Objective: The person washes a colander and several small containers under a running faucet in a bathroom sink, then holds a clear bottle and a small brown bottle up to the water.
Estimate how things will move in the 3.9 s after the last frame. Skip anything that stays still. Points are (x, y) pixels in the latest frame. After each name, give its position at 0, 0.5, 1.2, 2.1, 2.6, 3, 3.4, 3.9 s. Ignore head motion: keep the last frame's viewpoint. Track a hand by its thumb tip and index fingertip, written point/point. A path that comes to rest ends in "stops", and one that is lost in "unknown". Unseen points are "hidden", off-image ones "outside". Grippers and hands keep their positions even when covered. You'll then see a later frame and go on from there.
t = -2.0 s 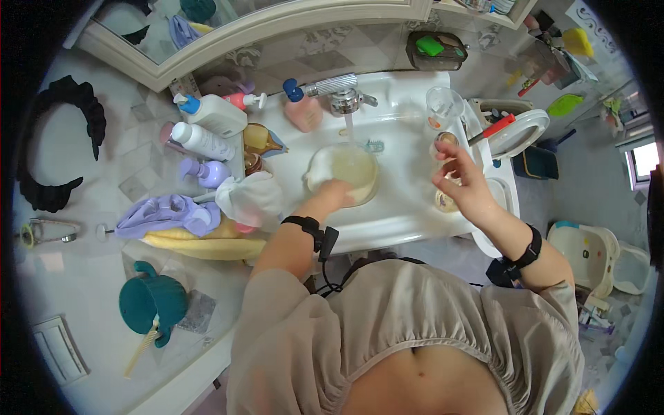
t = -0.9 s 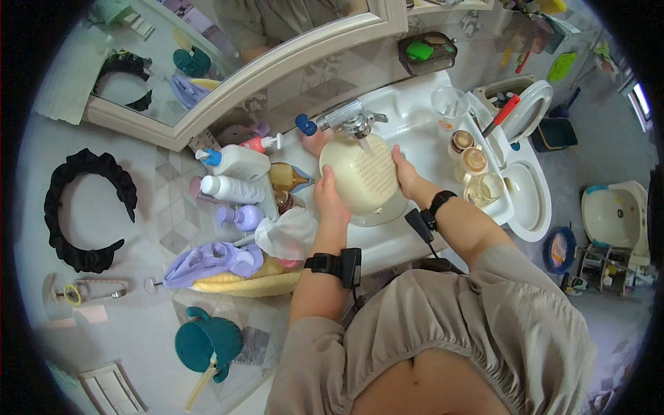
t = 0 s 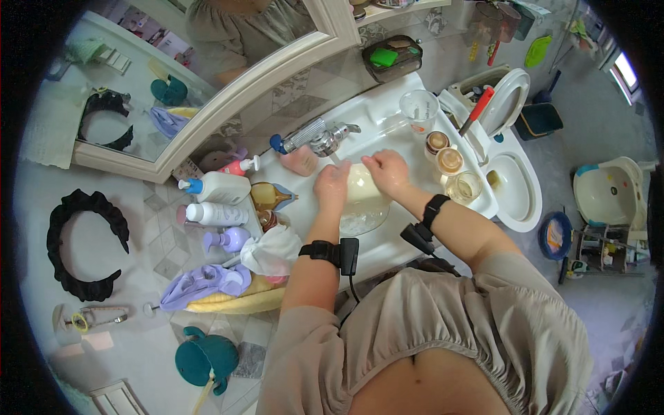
cream plastic colander: (361, 187) (338, 194) (354, 190) (322, 191) (291, 194) (290, 195) stops
clear plastic outer bowl: (363, 216) (363, 216) (357, 208) (358, 201) (353, 198) (349, 201) (350, 178) (344, 175)
left hand: (353, 167)/(341, 168) (295, 195)/(310, 187) (337, 208)/(347, 204) (319, 219)/(291, 199) (299, 224)/(274, 211) unknown
right hand: (365, 162)/(375, 166) (350, 169)/(351, 155) (380, 218)/(377, 213) (388, 195)/(385, 170) (385, 208)/(385, 213) (381, 218)/(375, 225) (370, 208)/(360, 215) (373, 193)/(362, 202)

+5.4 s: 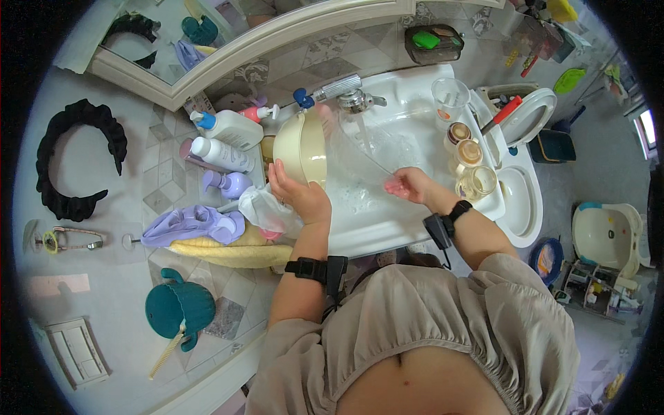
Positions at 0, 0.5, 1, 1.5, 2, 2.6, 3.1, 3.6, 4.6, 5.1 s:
cream plastic colander: (301, 151) (310, 148) (341, 151) (355, 157) (365, 160) (361, 163) (377, 165) (375, 171) (373, 161) (326, 152)
clear plastic outer bowl: (360, 153) (380, 141) (396, 163) (386, 162) (374, 173) (381, 183) (377, 177) (376, 174) (374, 164) (329, 153)
left hand: (305, 184)/(278, 162) (311, 178)/(288, 155) (328, 177)/(302, 160) (348, 190)/(338, 180) (332, 164)/(325, 161) (338, 185)/(349, 183) (351, 184)/(349, 177) (351, 188)/(341, 182) (345, 172)/(340, 161) (322, 174)/(331, 147)
right hand: (392, 173)/(387, 178) (422, 148)/(429, 132) (424, 151)/(420, 128) (393, 181)/(407, 167) (405, 184)/(413, 161) (410, 164)/(413, 162) (409, 175)/(417, 149) (405, 161)/(416, 149) (407, 142)/(408, 133) (372, 191)/(359, 182)

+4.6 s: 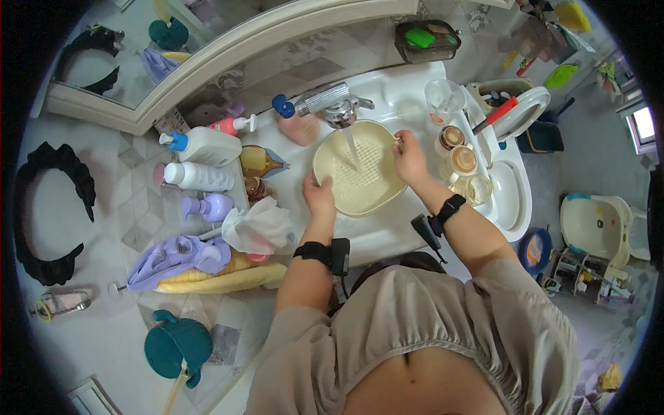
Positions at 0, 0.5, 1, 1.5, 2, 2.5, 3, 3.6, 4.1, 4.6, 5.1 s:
cream plastic colander: (359, 167) (310, 167) (313, 167) (345, 188) (355, 183) (358, 184) (359, 171) (356, 167) (357, 166) (365, 159) (333, 174)
clear plastic outer bowl: (360, 171) (313, 168) (316, 168) hidden hidden hidden hidden hidden hidden hidden hidden
teal bottle brush: hidden (343, 185) (374, 176) (412, 109) (404, 124) stops
left hand: (330, 179)/(323, 167) (306, 191)/(315, 163) (305, 187)/(309, 161) (320, 193)/(315, 168) (326, 188)/(315, 170) (336, 185)/(322, 167) (332, 187)/(317, 169) (337, 190)/(334, 175) (329, 179)/(319, 159) (339, 174)/(328, 165) (322, 186)/(289, 161)
right hand: (394, 147)/(396, 137) (358, 196)/(343, 186) (374, 189)/(375, 185) (392, 133)/(395, 106) (382, 137)/(382, 120) (333, 156)/(332, 157) (347, 173)/(346, 164) (384, 181)/(401, 147) (387, 185)/(382, 172) (398, 174)/(405, 143) (360, 188)/(353, 188)

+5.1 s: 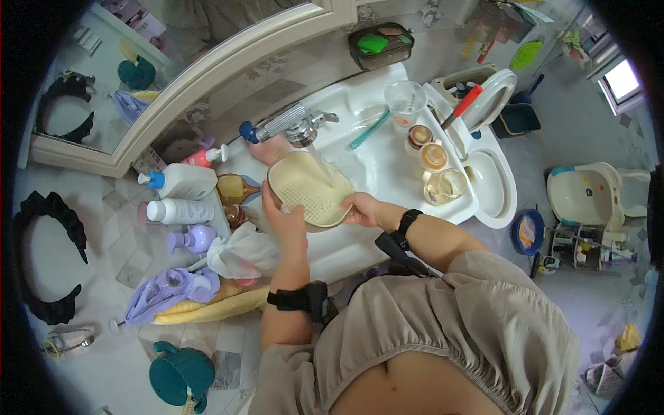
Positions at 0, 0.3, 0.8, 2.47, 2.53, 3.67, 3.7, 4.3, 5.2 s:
cream plastic colander: (310, 190) (299, 193) (285, 219) (311, 284) (311, 284) (311, 285) (310, 284) (294, 290) (286, 289)
clear plastic outer bowl: hidden (304, 189) (288, 217) hidden hidden hidden hidden hidden hidden
small brown bottle cap: (419, 136) (419, 136) (418, 132) (327, 175) (327, 174) (324, 177) (324, 177) (306, 176) (305, 180)
left hand: (300, 203)/(266, 183) (290, 210)/(283, 180) (281, 234)/(277, 207) (304, 317)/(280, 309) (304, 317)/(280, 309) (304, 317)/(283, 309) (304, 317)/(284, 309) (293, 322)/(276, 311) (287, 324)/(272, 311)
right hand: (339, 200)/(333, 200) (388, 176)/(391, 159) (424, 131)/(426, 125) (325, 177)/(322, 171) (326, 176)/(323, 171) (320, 166)/(313, 161) (319, 165)/(313, 160) (305, 157)/(296, 168) (307, 163)/(300, 168)

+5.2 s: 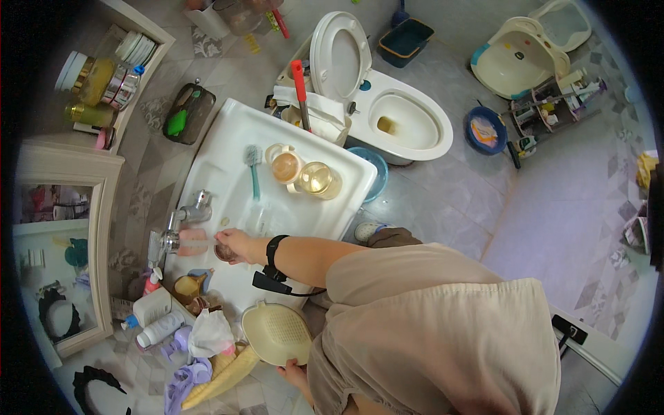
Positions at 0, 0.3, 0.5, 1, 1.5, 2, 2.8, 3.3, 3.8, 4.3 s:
cream plastic colander: (277, 334) (278, 334) (277, 334) (284, 335) (291, 328) (293, 325) (294, 323) (295, 322) (295, 319) (292, 312)
small brown bottle cap: (225, 250) (230, 250) (227, 248) (233, 249) (236, 234) (240, 228) (241, 236) (248, 229) (239, 233) (245, 253)
left hand: (294, 361)/(279, 357) (294, 360)/(279, 357) (295, 361)/(279, 357) (301, 362)/(285, 356) (303, 354)/(290, 352) (306, 352)/(291, 351) (306, 350)/(292, 350) (308, 349)/(294, 350) (307, 346)/(293, 347) (305, 343)/(296, 341)
right hand: (216, 237)/(217, 242) (216, 241)/(217, 237) (220, 238)/(227, 234) (222, 238)/(219, 244) (229, 223)/(229, 233) (228, 223)/(231, 235) (233, 244)/(233, 241) (238, 232)/(234, 232) (230, 234)/(226, 233) (244, 266)/(226, 258)

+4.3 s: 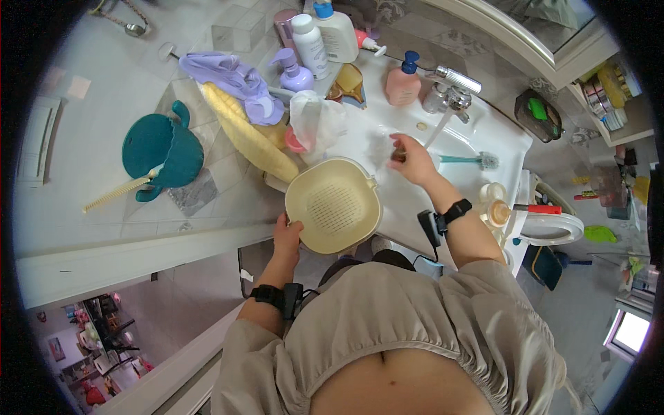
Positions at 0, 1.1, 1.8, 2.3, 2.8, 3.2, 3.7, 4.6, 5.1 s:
small brown bottle cap: (398, 155) (340, 195) stops
cream bottle collar with handles: (498, 213) (498, 213) (498, 213) (498, 209) (495, 205) (496, 203) (516, 186) (430, 134) (420, 134)
right hand: (391, 157)/(395, 135) (411, 170)/(412, 163) (438, 189)/(442, 166) (489, 221)/(498, 200) (495, 221)/(497, 197) (498, 214)/(499, 194) (507, 211)/(511, 189) (438, 129)/(429, 126) (431, 129)/(428, 121)

